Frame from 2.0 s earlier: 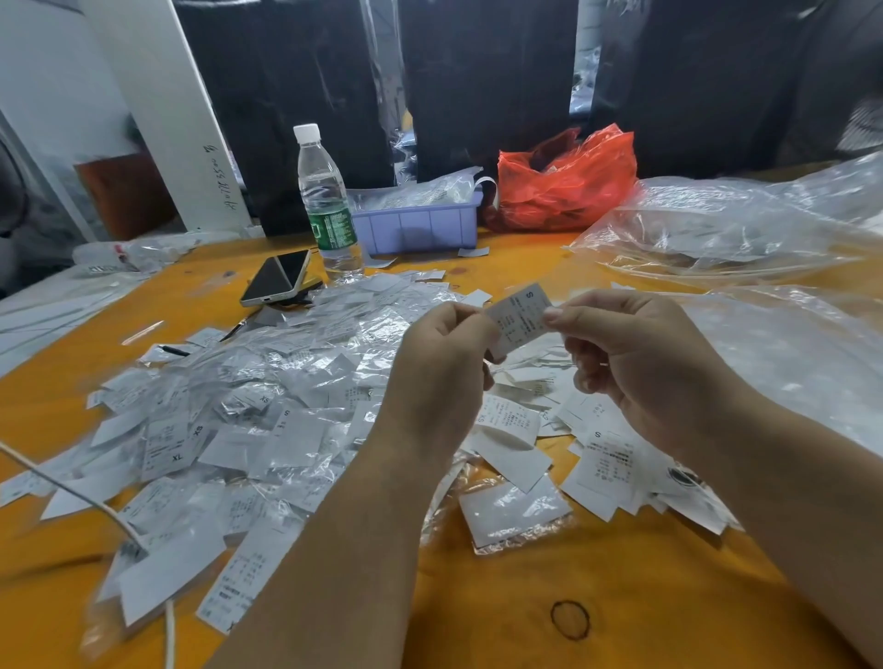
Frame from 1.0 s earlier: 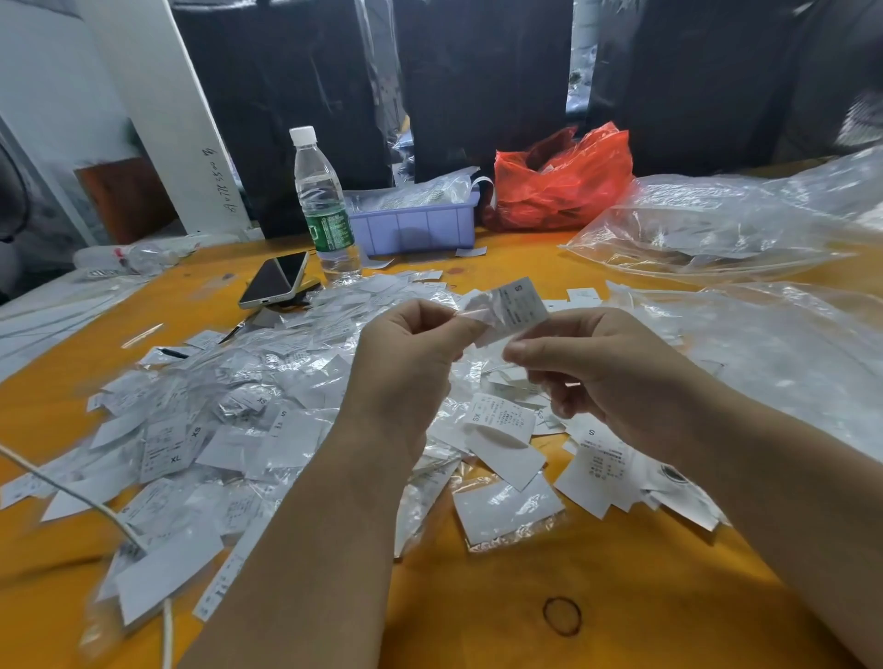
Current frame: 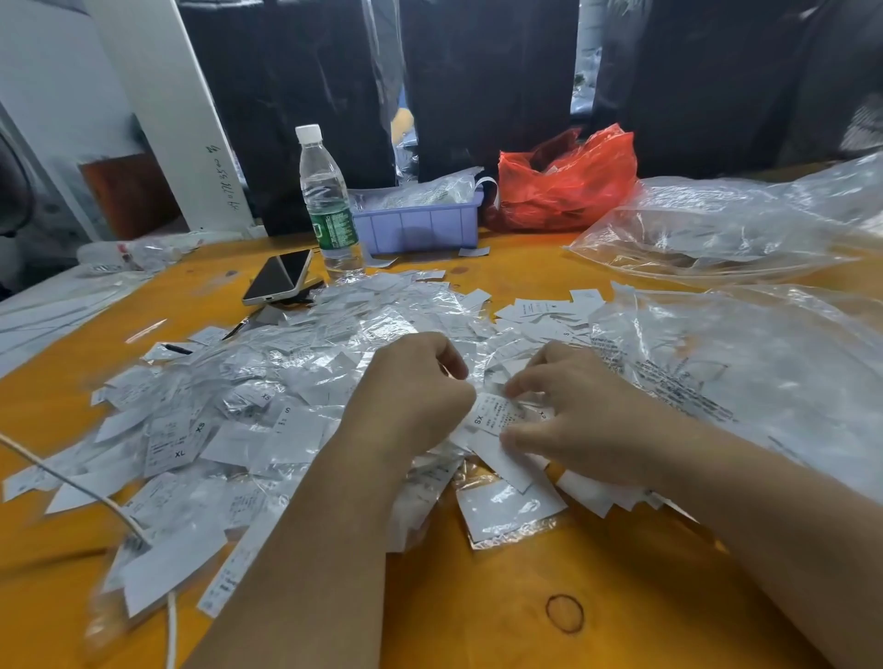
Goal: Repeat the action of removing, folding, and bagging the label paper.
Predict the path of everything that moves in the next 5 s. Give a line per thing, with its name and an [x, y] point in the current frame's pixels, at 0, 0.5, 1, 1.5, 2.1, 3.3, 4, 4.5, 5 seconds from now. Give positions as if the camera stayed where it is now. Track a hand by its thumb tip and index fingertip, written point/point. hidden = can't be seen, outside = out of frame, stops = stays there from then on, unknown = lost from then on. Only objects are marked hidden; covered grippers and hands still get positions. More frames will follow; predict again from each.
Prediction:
white printed paper label: [494, 414] [512, 364] [525, 336] [600, 400] [567, 380] hidden [524, 356] [524, 356] hidden
small clear plastic bag: hidden hidden hidden hidden hidden [532, 322] [580, 323] [575, 328] [565, 332]
left hand: [454, 389]/[468, 374] [487, 331]/[499, 364] [513, 318]/[511, 326] [598, 376]/[620, 395] [556, 354]/[576, 372] [523, 344]/[532, 362] [539, 341]/[521, 297] [534, 359]/[534, 336] [500, 358]/[511, 312]
right hand: [495, 425]/[491, 385] [508, 358]/[512, 365] [510, 355]/[535, 384] [697, 408]/[666, 397] [699, 408]/[650, 366] [534, 335]/[535, 299] [557, 308]/[570, 274] [560, 299]/[570, 268] [587, 320]/[575, 314]

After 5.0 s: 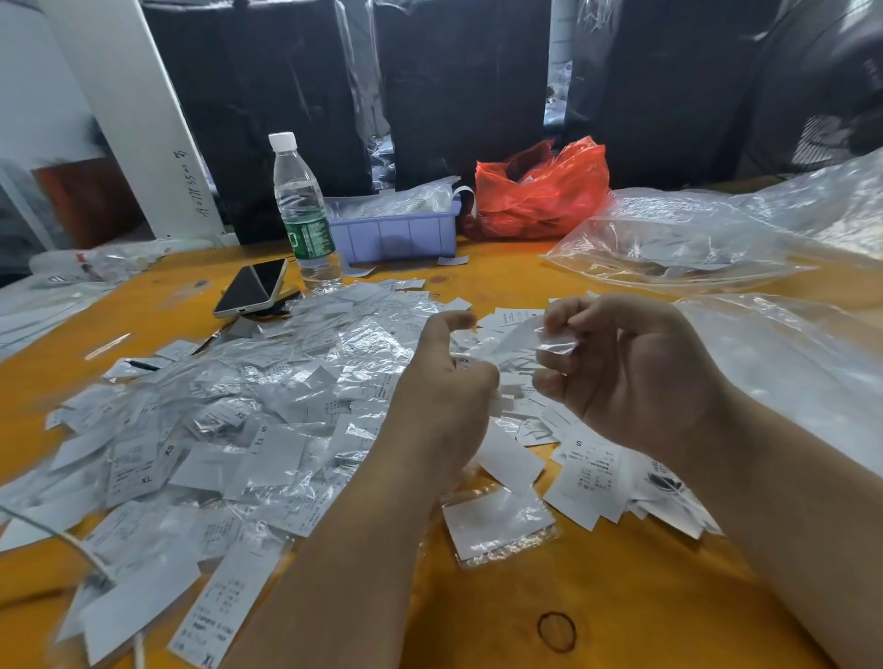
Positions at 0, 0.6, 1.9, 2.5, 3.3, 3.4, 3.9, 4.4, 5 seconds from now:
white printed paper label: hidden hidden [513, 361] [542, 381] [530, 374] [533, 374] [515, 350] [512, 343] [534, 319]
small clear plastic bag: [549, 345] [521, 335] [545, 325] [547, 307] [552, 308] [552, 309] [538, 313] [533, 317] [539, 314]
left hand: [484, 371]/[494, 324] [501, 334]/[507, 348] [521, 371]/[512, 344] [540, 364]/[543, 384] [520, 361]/[530, 379] [523, 363]/[530, 382] [506, 335]/[514, 351] [504, 330]/[510, 350] [505, 345]/[526, 340]
right hand: [570, 332]/[558, 327] [545, 291]/[533, 304] [542, 321]/[529, 306] [540, 308]/[524, 327] [537, 313]/[534, 333] [535, 317]/[531, 335] [521, 347]/[523, 347] [519, 343]/[518, 346] [515, 353]/[517, 353]

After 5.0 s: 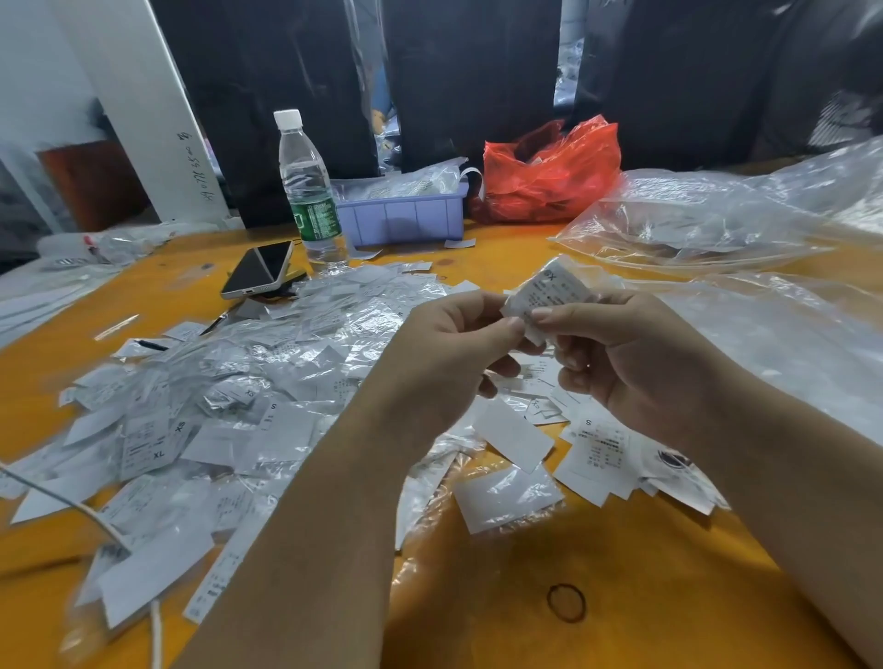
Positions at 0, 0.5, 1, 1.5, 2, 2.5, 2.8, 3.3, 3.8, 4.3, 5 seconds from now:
white printed paper label: [546, 295] [441, 282] hidden hidden hidden hidden hidden hidden hidden hidden hidden
small clear plastic bag: [552, 290] [447, 282] hidden hidden hidden hidden hidden hidden hidden hidden hidden
white printed paper label: [515, 435] [515, 435] [498, 433] [488, 358] hidden hidden hidden hidden [576, 380] [570, 370] [526, 355]
left hand: [516, 321]/[537, 317] [417, 277]/[412, 300] [387, 390]/[385, 391] [498, 368]/[490, 385] [504, 351]/[478, 373] [591, 400]/[571, 417] [577, 391]/[550, 407] [568, 397]/[545, 413] [633, 394]/[565, 417] [589, 383]/[565, 405] [506, 332]/[548, 347]
right hand: [526, 329]/[528, 331] [496, 352]/[496, 353] [495, 430]/[496, 416] [500, 361]/[497, 365] [627, 347]/[581, 342] [693, 423]/[675, 417] [692, 428]/[693, 430] [688, 417]/[672, 416] [637, 397]/[639, 372] [642, 371]/[632, 353] [547, 263]/[537, 238]

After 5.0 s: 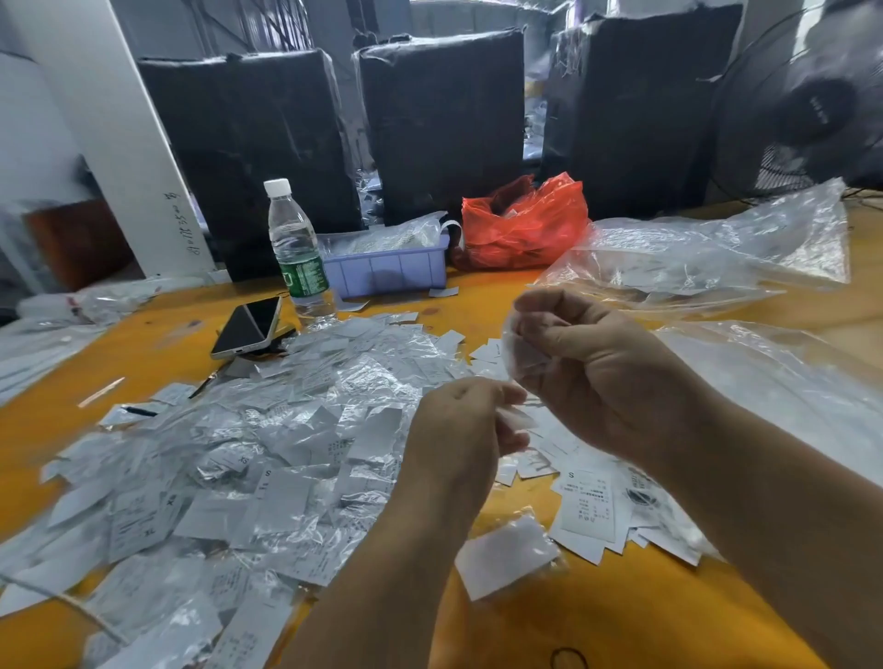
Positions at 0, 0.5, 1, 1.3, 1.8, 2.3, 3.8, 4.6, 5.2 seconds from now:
white printed paper label: [513, 417] hidden hidden hidden hidden hidden [480, 386] [548, 423] [538, 423]
small clear plastic bag: [528, 345] [511, 387] [514, 398] [509, 388] [492, 396] [456, 366] [540, 328] [547, 355] [541, 346]
left hand: [493, 391]/[533, 405] [492, 375]/[494, 387] [506, 374]/[495, 387] [466, 353]/[484, 384] [480, 373]/[488, 389] [443, 349]/[445, 358] [490, 397]/[505, 384] [533, 419]/[547, 449] [526, 417]/[542, 441]
right hand: [526, 333]/[516, 308] [539, 415]/[496, 367] [508, 404]/[508, 406] [513, 388]/[504, 384] [516, 411]/[492, 410] [564, 411]/[553, 407] [531, 348]/[527, 359] [535, 340]/[531, 352] [535, 340]/[550, 366]

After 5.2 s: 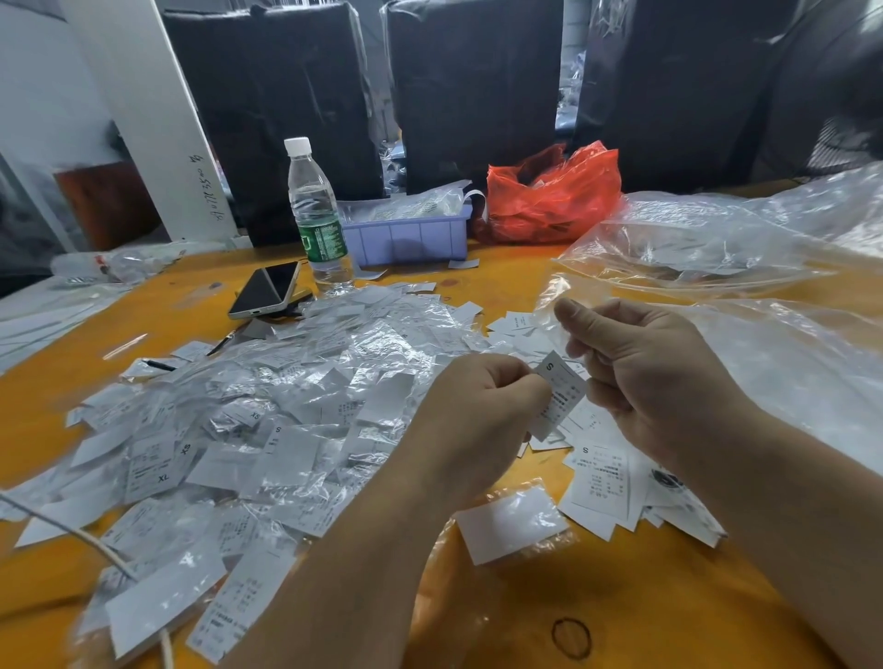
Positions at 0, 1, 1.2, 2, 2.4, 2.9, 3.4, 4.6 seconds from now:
white printed paper label: [555, 392] [553, 390] [548, 389] [543, 382] [519, 366] [521, 344] [526, 341] [448, 321]
small clear plastic bag: [563, 312] [562, 317] [560, 317] [555, 329] [538, 327] [537, 330] [543, 325] [451, 316]
left hand: [543, 385]/[558, 411] [541, 385]/[553, 417] [536, 383]/[543, 411] [532, 385]/[544, 409] [511, 362]/[533, 382] [523, 342]/[522, 355] [499, 342]/[486, 326] [438, 307]/[442, 321]
right hand: [558, 304]/[572, 334] [551, 310]/[572, 333] [549, 312]/[572, 335] [548, 312]/[581, 339] [531, 341]/[540, 347] [522, 351]/[523, 370] [533, 334]/[541, 352] [538, 344]/[536, 355]

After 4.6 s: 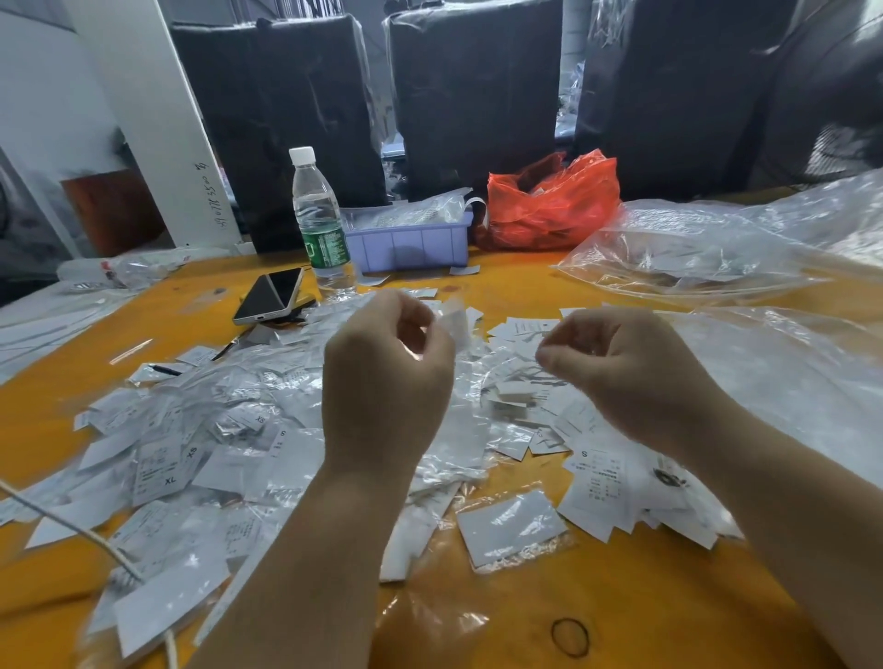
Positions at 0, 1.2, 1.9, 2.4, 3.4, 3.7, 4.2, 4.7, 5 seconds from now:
white printed paper label: hidden [515, 424] [517, 338] [490, 357] hidden hidden hidden [487, 360] [495, 366]
small clear plastic bag: hidden hidden hidden [558, 363] [536, 381] [524, 348] [522, 344] [543, 329] [541, 327]
left hand: [440, 314]/[443, 327] [486, 410]/[498, 423] [504, 345]/[507, 376] [499, 360]/[502, 365] [533, 370]/[521, 400] [514, 366]/[515, 388] [517, 351]/[519, 376] [501, 353]/[500, 320] [510, 366]/[515, 358]
right hand: [537, 350]/[535, 360] [507, 418]/[510, 413] [532, 349]/[543, 359] [555, 346]/[522, 331] [511, 427]/[496, 346] [528, 376]/[530, 317] [521, 380]/[507, 378] [533, 353]/[542, 359] [536, 359]/[538, 349]

